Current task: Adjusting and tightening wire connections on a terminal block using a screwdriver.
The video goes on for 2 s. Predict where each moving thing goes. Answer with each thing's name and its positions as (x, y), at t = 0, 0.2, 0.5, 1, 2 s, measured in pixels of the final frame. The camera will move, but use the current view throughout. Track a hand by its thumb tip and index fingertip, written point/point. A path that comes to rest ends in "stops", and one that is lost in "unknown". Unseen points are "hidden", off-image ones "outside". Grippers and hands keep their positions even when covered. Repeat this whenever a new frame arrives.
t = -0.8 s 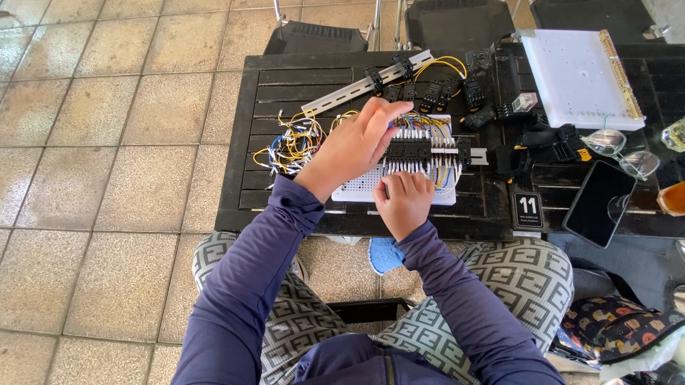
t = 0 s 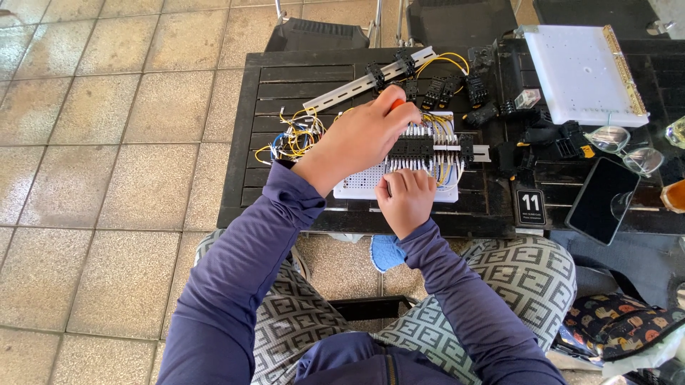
blue and orange screwdriver: (397, 106) hidden hidden hidden (386, 129)
left hand: (404, 123)/(411, 118) (412, 123)/(409, 118) (406, 123)/(416, 101) (412, 127)/(424, 98) (392, 132)/(397, 101)
right hand: (388, 179)/(387, 179) (389, 180)/(387, 180) (390, 181)/(389, 181) (391, 180)/(389, 182) (382, 216)/(382, 217)

